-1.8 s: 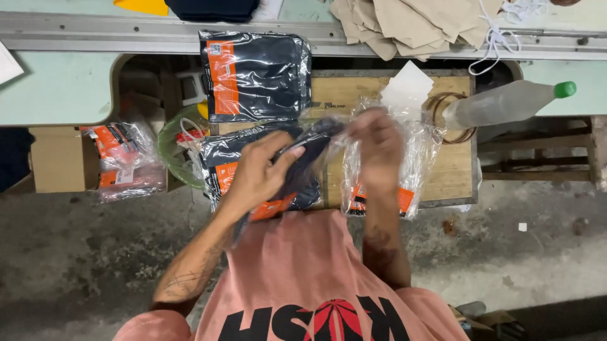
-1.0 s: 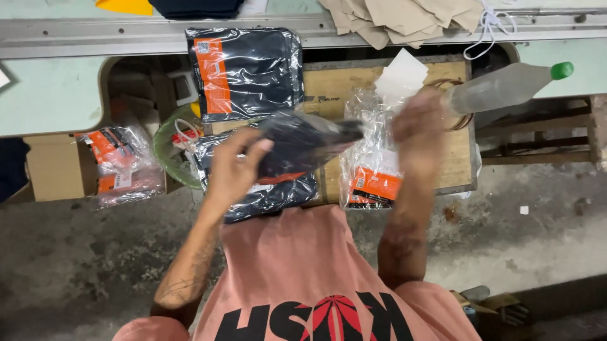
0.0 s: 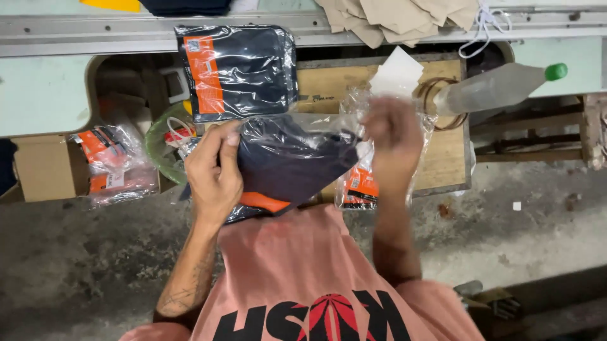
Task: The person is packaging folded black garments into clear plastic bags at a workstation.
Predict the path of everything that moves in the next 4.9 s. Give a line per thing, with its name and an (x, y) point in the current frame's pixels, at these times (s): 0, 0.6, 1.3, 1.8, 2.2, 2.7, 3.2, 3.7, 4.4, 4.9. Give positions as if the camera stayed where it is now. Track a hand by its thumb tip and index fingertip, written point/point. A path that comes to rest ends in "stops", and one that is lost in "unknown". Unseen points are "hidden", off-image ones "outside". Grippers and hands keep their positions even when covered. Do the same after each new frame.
folded dark navy garment: (286, 166) (300, 184) (261, 176) outside outside (189, 5) stops
clear plastic bag with orange label: (289, 161) (304, 175) (235, 182) (135, 152) (82, 168) (143, 84) (383, 145) (384, 167) stops
folded dark navy garment: (240, 71) (240, 71) (240, 71) (240, 71) (240, 71) (240, 71) (240, 71) (241, 72) (286, 136) (285, 144)
clear plastic bag with orange label: (237, 71) (237, 71) (237, 71) (237, 71) (237, 71) (237, 71) (237, 71) (238, 72) (284, 138) (285, 144)
left hand: (231, 131)/(246, 123) (247, 147)/(259, 140) (256, 167)/(265, 151) (181, 189)/(183, 182) (172, 217)/(175, 212) (243, 178)/(246, 145) (266, 165)/(254, 135) (272, 144)/(267, 126) (286, 110)/(279, 120) (288, 143)/(288, 109)
right hand: (377, 115)/(376, 102) (386, 145)/(376, 135) (281, 180)/(270, 152) outside outside (300, 152)/(280, 116) (407, 159)/(426, 156) (285, 77)/(305, 69) (332, 85)/(355, 60) (294, 125)/(289, 118)

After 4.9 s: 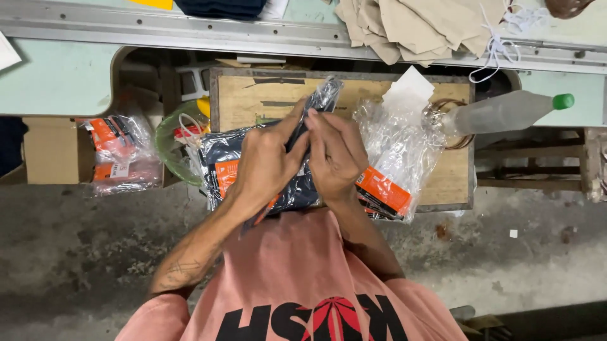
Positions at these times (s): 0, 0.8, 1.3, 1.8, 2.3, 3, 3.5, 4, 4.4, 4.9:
folded dark navy garment: (302, 137) (316, 157) (285, 158) (276, 159) (311, 161) (323, 146) (323, 180) (298, 170) (302, 160) outside
clear plastic bag with orange label: (302, 137) (325, 155) (293, 155) (280, 156) (322, 153) (338, 141) (347, 177) (306, 163) (279, 155) (181, 151)
left hand: (304, 138)/(308, 104) (317, 138)/(323, 120) (278, 135)/(287, 126) (266, 138)/(272, 141) (288, 146)/(297, 129) (317, 168)/(304, 132) (292, 197)/(297, 184) (268, 172)/(269, 160) (295, 179)/(293, 149) (188, 173)/(189, 174)
right hand: (312, 119)/(310, 111) (417, 118)/(405, 106) (361, 120)/(364, 121) (343, 122)/(357, 108) (395, 94)/(392, 97) (382, 128)/(379, 128) (397, 139)/(393, 144) (407, 141)/(403, 120) (311, 172)/(309, 157) outside

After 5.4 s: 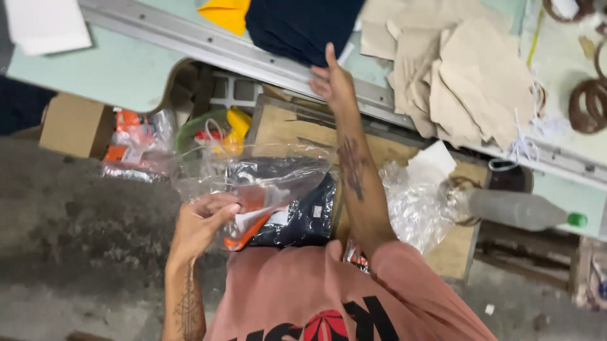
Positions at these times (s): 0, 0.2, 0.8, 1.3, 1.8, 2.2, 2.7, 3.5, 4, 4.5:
folded dark navy garment: (303, 27) (300, 50) stops
clear plastic bag with orange label: (251, 189) (316, 176) (425, 236) (486, 298) stops
folded dark navy garment: (285, 204) (285, 204) (285, 204) (298, 221) (381, 230) (409, 279) (424, 270) (419, 291) (400, 270) (410, 280)
clear plastic bag with orange label: (282, 204) (282, 204) (282, 204) (295, 220) (377, 229) (407, 278) (423, 269) (418, 290) (401, 270) (414, 280)
left hand: (238, 207)/(238, 207) (269, 183)/(266, 172) (307, 190)/(303, 168) (302, 191)/(297, 178) (346, 269)/(344, 264) (356, 210)/(362, 204) (369, 217)/(374, 200) (361, 213)/(378, 193) (349, 212)/(370, 196) (357, 212)/(375, 196)
right hand: (330, 46)/(321, 63) (396, 147)/(350, 121) (431, 236)/(448, 244) (324, 195)/(337, 188) (376, 220)/(383, 194) (405, 241)/(402, 226) (389, 203)/(391, 200) (381, 203)/(394, 199) (382, 201)/(380, 196) (440, 199)/(430, 197)

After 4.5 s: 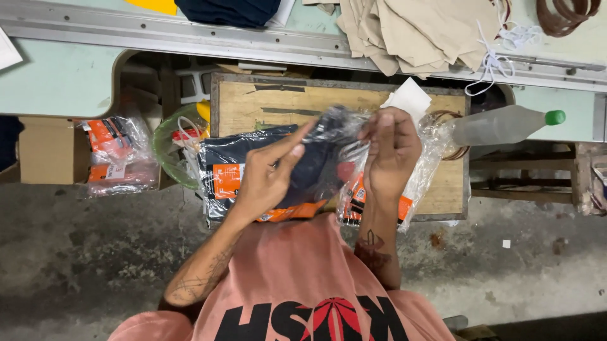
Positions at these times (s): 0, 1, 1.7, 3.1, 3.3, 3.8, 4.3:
folded dark navy garment: (311, 169) (307, 171) (335, 194) (255, 197) (270, 104) outside outside
clear plastic bag with orange label: (315, 167) (312, 168) (333, 184) (281, 189) (241, 172) (188, 192) (202, 158)
left hand: (300, 147)/(312, 125) (293, 152)/(302, 140) (299, 181)/(306, 151) (286, 206)/(277, 181) (229, 190)/(230, 184) (182, 222)/(181, 220) (172, 224)/(171, 211)
right hand: (387, 117)/(378, 118) (359, 143)/(371, 121) (377, 151)/(380, 138) (312, 186)/(296, 165) (452, 36)/(472, 25) outside (266, 114)/(261, 116)

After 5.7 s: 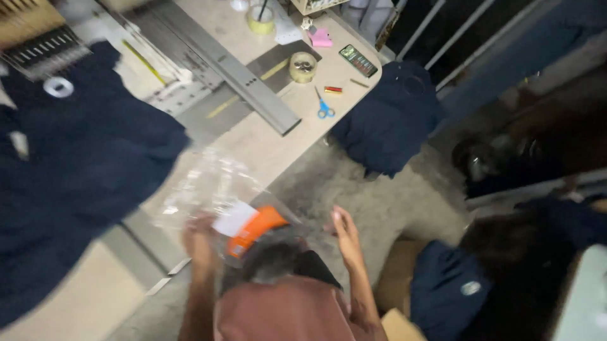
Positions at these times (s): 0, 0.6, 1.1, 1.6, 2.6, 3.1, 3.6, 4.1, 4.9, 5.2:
clear plastic bag with orange label: (226, 207) (230, 176) (226, 168) (225, 170) (225, 165) (223, 168) stops
left hand: (209, 215)/(209, 215) (206, 192)/(206, 190) (205, 185)/(209, 193) (205, 188)/(209, 193) (207, 181)/(212, 189) (205, 187)/(206, 187) (202, 191)/(208, 198) (203, 185)/(208, 190) (204, 186)/(213, 195) (203, 184)/(210, 197)
right hand: (335, 215)/(335, 208) (365, 73)/(377, 61) (360, 63)/(370, 53) (357, 58)/(364, 44) (359, 63)/(382, 45) (363, 66)/(379, 44) (363, 68)/(373, 48) (363, 66)/(371, 50) (356, 47)/(366, 36) (347, 41)/(354, 38)

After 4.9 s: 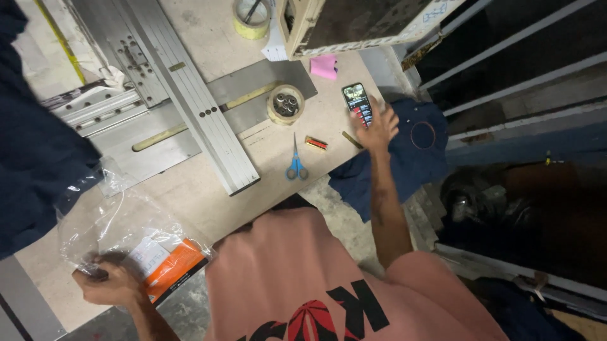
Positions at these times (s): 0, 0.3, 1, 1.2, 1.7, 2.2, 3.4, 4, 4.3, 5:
clear plastic bag with orange label: (131, 233) (130, 234) (130, 233) (130, 233) (130, 233) (130, 232) (131, 232) (131, 232) (128, 231) (197, 277)
left hand: (91, 262)/(101, 275) (91, 257)/(99, 272) (94, 265)/(102, 273) (91, 260)/(100, 271) (93, 260)/(99, 275) (94, 263)/(101, 273) (95, 263)/(101, 274) (95, 263)/(102, 269) (91, 259)/(99, 266) (170, 305)/(166, 301)
right hand: (353, 112)/(373, 95) (341, 105)/(357, 92) (352, 121)/(369, 102) (350, 121)/(370, 102) (350, 133)/(372, 115) (350, 137)/(373, 118) (352, 135)/(379, 116) (353, 135)/(377, 118) (310, 146)/(334, 125) (225, 257)/(242, 238)

